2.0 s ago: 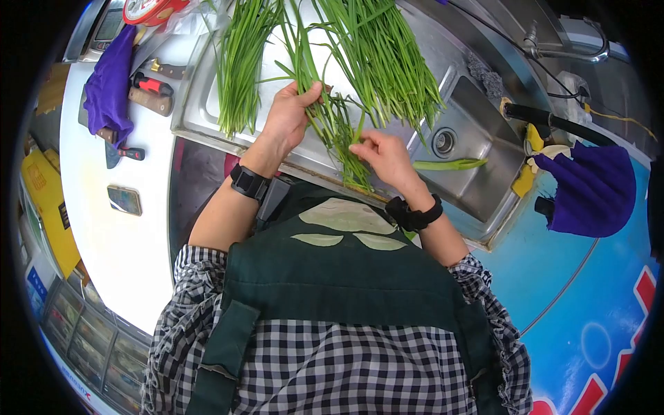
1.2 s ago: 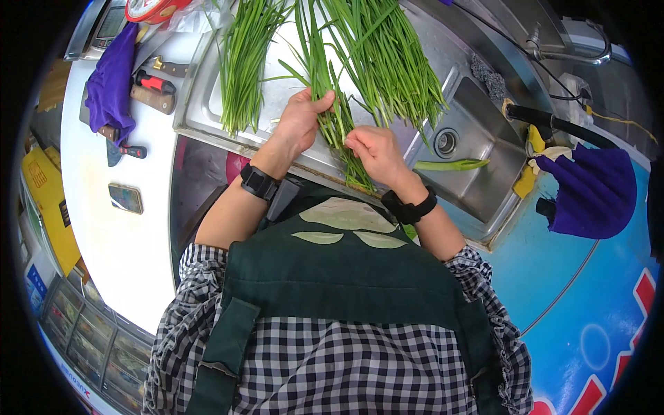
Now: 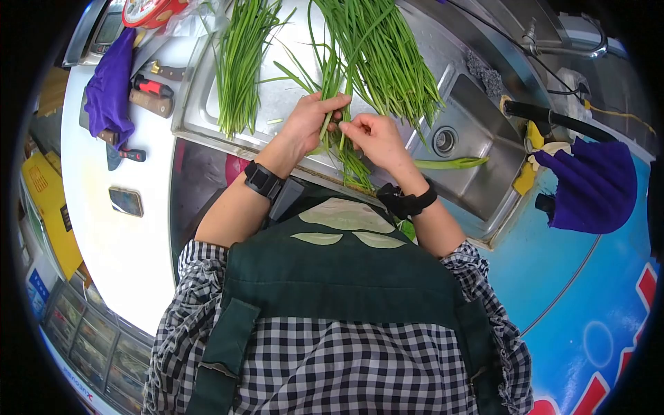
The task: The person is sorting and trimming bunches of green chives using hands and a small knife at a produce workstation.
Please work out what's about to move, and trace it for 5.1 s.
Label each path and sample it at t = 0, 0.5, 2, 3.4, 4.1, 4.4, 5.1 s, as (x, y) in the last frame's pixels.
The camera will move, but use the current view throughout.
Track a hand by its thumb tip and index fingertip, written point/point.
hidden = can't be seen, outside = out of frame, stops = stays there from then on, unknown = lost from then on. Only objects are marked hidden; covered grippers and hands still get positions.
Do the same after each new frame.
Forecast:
bunch of green chives: (331, 73) (330, 76) (328, 69) (327, 75) (326, 83) (323, 80) (318, 78)
left hand: (346, 97)/(345, 99) (345, 104)/(344, 103) (347, 100)/(343, 102) (323, 99)/(346, 106) (321, 105)/(346, 112) (317, 105)/(340, 108) (314, 101)/(337, 109)
right hand: (344, 128)/(353, 136) (353, 154)/(369, 154) (346, 134)/(346, 139) (339, 76)/(337, 71) (332, 86)/(334, 86) (340, 81)/(339, 83) (340, 83)/(346, 74)

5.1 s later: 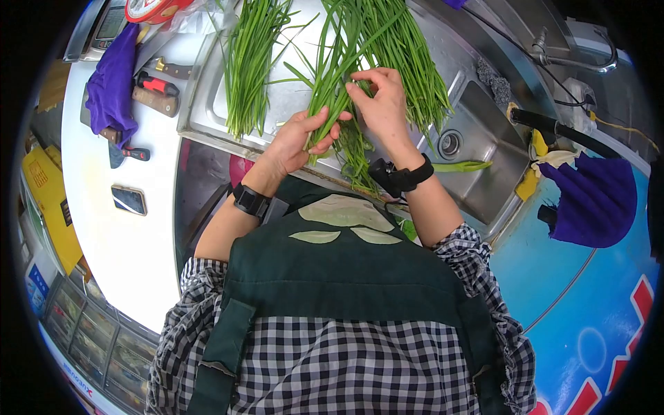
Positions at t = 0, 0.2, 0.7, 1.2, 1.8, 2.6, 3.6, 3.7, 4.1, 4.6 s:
bunch of green chives: (330, 83) (329, 81) (326, 81) (322, 81) (323, 82) (326, 77) (319, 61) (326, 61) (338, 67) (341, 68)
single chive stalk: hidden hidden hidden hidden hidden (366, 89) (337, 93) hidden hidden hidden
single chive stalk: hidden hidden hidden hidden hidden hidden hidden hidden (371, 91) (357, 96)
left hand: (325, 106)/(348, 115) (321, 106)/(346, 115) (321, 107)/(344, 118) (318, 108)/(339, 118) (315, 107)/(331, 119) (339, 107)/(347, 109) (337, 80)/(338, 84) (341, 81)/(343, 86) (359, 105)/(353, 106) (360, 105)/(358, 103)
right hand: (352, 89)/(357, 80) (353, 78)/(359, 66) (343, 85)/(347, 67) (349, 80)/(353, 76) (400, 73)/(397, 88) (374, 121)/(375, 122) (361, 176)/(371, 173) (367, 160)/(378, 160) (382, 126)/(386, 126) (363, 130)/(361, 134)

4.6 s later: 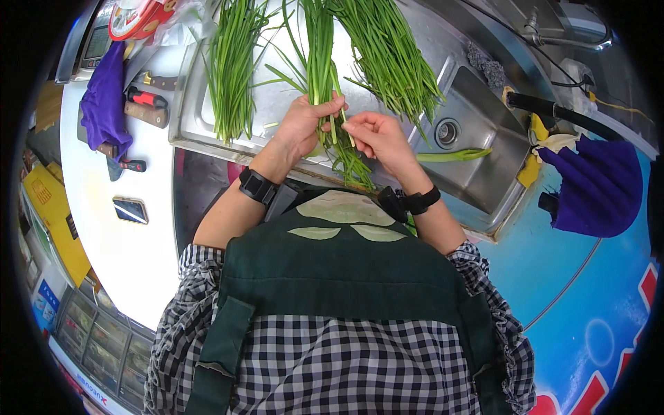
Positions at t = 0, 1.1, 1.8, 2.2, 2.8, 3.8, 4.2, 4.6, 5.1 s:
bunch of green chives: (320, 64) (307, 70) (305, 67) (307, 66) (310, 68) (319, 72) (323, 70) (300, 69) (314, 70)
left hand: (343, 100)/(341, 99) (334, 99)/(334, 99) (331, 91)/(337, 90) (331, 88)/(338, 86) (336, 93)/(336, 92) (341, 99)/(345, 101) (345, 102)/(345, 103) (332, 98)/(332, 99) (345, 105)/(343, 105)
right hand: (348, 125)/(346, 129) (371, 120)/(366, 124) (350, 125)/(350, 127) (348, 126)/(348, 125) (357, 120)/(353, 127) (348, 134)/(353, 138) (348, 126)/(350, 131) (358, 136)/(360, 141) (395, 106)/(404, 103)

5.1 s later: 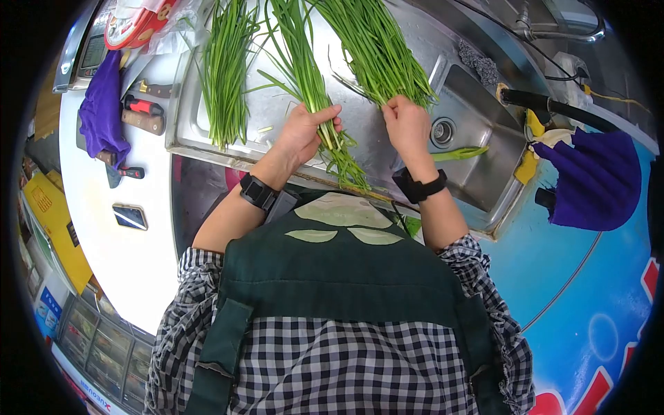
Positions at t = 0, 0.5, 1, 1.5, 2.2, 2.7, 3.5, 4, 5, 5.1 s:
bunch of green chives: (306, 73) (309, 72) (292, 69) (302, 71) (304, 73) (304, 71) (307, 70) (308, 69) (297, 74) (295, 73)
single chive stalk: hidden hidden hidden (348, 85) (335, 97) (333, 96) hidden hidden hidden hidden
left hand: (338, 106)/(336, 106) (342, 105)/(339, 101) (326, 97)/(320, 93) (330, 108)/(328, 105) (334, 107)/(330, 103) (332, 107)/(330, 103) (340, 111)/(337, 101) (341, 112)/(339, 104) (326, 105)/(325, 97) (324, 102)/(321, 95)
right hand: (389, 105)/(398, 101) (345, 125)/(351, 129) (347, 166)/(361, 167) (364, 121)/(372, 121) (350, 127)/(355, 124) (357, 117)/(355, 122) (348, 128)/(350, 126) (347, 124)/(349, 127) (343, 131)/(348, 132) (346, 146)/(351, 146)

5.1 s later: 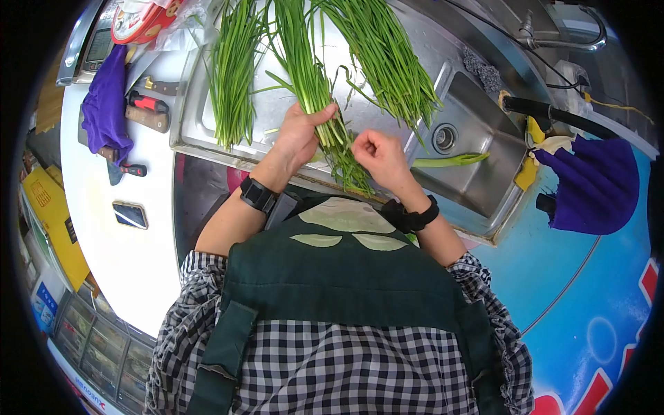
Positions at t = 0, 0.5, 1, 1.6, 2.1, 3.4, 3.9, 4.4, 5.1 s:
bunch of green chives: (306, 75) (318, 74) (320, 74) (308, 73) (314, 82) (307, 81) (304, 78) (305, 81) (308, 84)
left hand: (334, 105)/(331, 98) (344, 110)/(341, 108) (350, 111)/(346, 109) (333, 108)/(331, 101) (327, 123)/(333, 108) (324, 128)/(330, 115) (327, 122)/(330, 110) (326, 120)/(329, 112) (328, 128)/(327, 118)
right hand: (354, 149)/(358, 150) (388, 114)/(392, 113) (355, 132)/(357, 136) (360, 165)/(368, 169) (338, 85)/(339, 73) (342, 68)/(332, 59) (366, 87)/(361, 84) (355, 110)/(351, 102) (336, 108)/(340, 97)

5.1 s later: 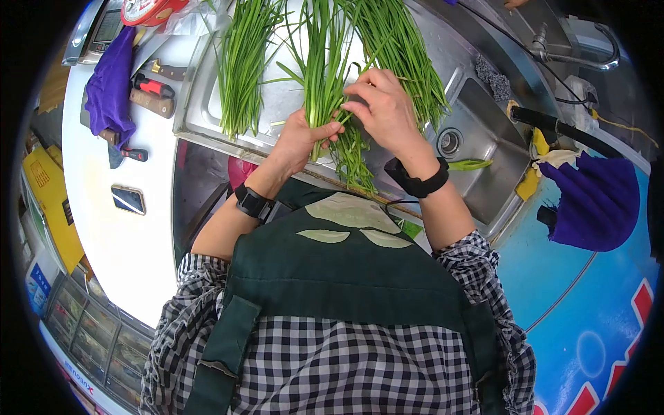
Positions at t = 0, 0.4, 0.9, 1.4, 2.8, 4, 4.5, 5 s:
bunch of green chives: (321, 79) (324, 77) (321, 79) (316, 80) (330, 70) (328, 72) (333, 70) (321, 69)
single chive stalk: hidden hidden hidden hidden hidden (381, 96) (359, 96) (345, 102)
left hand: (338, 124)/(337, 115) (336, 125)/(337, 118) (333, 121)/(338, 114) (325, 117)/(338, 111) (354, 109)/(350, 105) (349, 110)/(347, 106) (359, 115)/(351, 109) (346, 110)/(336, 103)
right hand: (348, 105)/(353, 94) (343, 111)/(345, 102) (349, 112)/(350, 109) (353, 120)/(358, 118) (363, 146)/(368, 143) (384, 132)/(385, 135) (352, 144)/(356, 148) (361, 144)/(364, 151)

